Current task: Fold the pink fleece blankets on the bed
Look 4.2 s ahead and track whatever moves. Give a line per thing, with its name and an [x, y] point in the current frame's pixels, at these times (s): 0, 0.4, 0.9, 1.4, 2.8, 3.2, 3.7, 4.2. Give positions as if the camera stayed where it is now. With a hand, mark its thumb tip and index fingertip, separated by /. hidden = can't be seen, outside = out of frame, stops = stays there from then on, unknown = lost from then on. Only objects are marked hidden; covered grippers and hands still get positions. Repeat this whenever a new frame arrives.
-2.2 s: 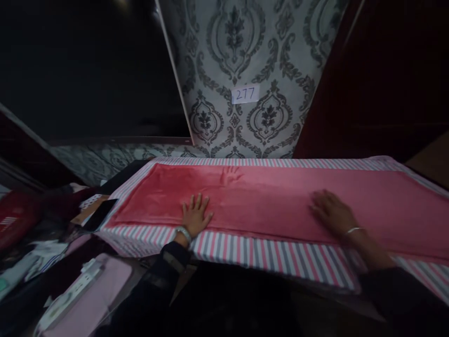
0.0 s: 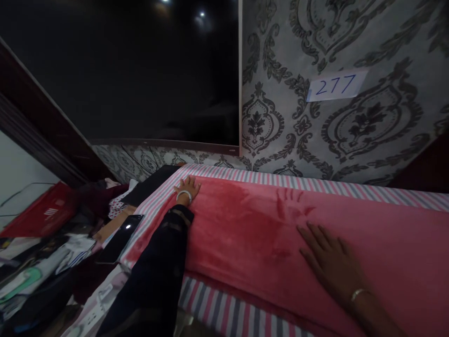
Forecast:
left hand: [204, 184]/[199, 178] [224, 182]/[222, 175] [276, 208]/[276, 195] [197, 182]/[193, 176] [189, 230]/[180, 215] [206, 216]/[203, 204] [186, 211]/[181, 202] [216, 248]/[211, 225]
right hand: [302, 248]/[299, 230] [302, 246]/[296, 226] [308, 219]/[305, 207] [311, 221]/[308, 208] [294, 256]/[288, 234] [294, 257]/[288, 235] [293, 255]/[288, 233] [235, 256]/[233, 233]

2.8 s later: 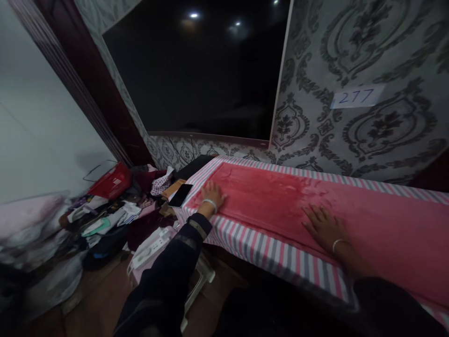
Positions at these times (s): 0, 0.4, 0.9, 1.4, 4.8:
pink fleece blanket: [344, 220] [344, 220] [344, 220] [344, 220] [381, 232]
left hand: [226, 194]/[218, 185] [237, 187]/[234, 181] [223, 183]/[218, 178] [244, 208]/[241, 194] [200, 192]/[195, 192]
right hand: [304, 220]/[302, 208] [304, 221]/[301, 209] [304, 219]/[302, 206] [259, 213]/[258, 200] [363, 264]/[352, 250]

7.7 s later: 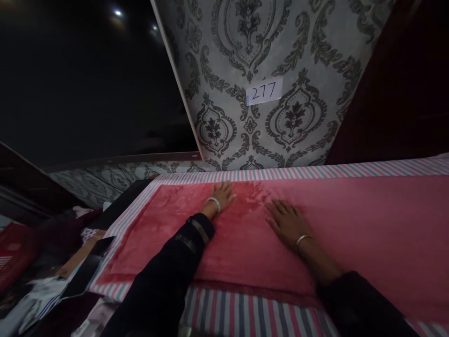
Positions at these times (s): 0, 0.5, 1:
right hand: [268, 217]/[265, 205] [261, 217]/[259, 202] [276, 191]/[274, 181]

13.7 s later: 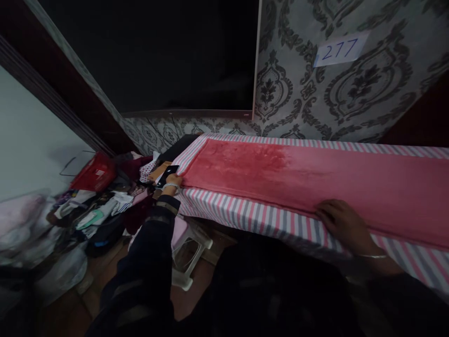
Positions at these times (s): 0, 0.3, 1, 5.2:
pink fleece blanket: [323, 183] [324, 182] [326, 181] [425, 191]
right hand: [315, 211]/[311, 210] [313, 200]/[307, 197] [278, 199]/[273, 187] [345, 218]/[345, 203]

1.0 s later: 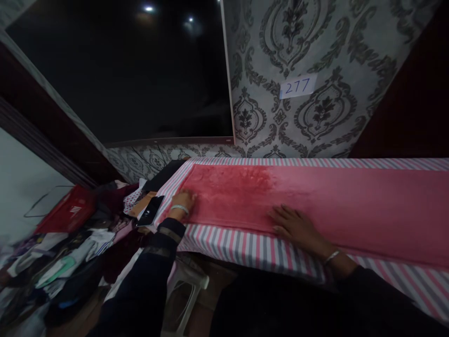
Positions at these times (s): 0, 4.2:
pink fleece blanket: [316, 201] [407, 209]
left hand: [197, 194]/[192, 192] [291, 208]/[295, 195]
right hand: [272, 226]/[265, 212] [342, 241]/[339, 224]

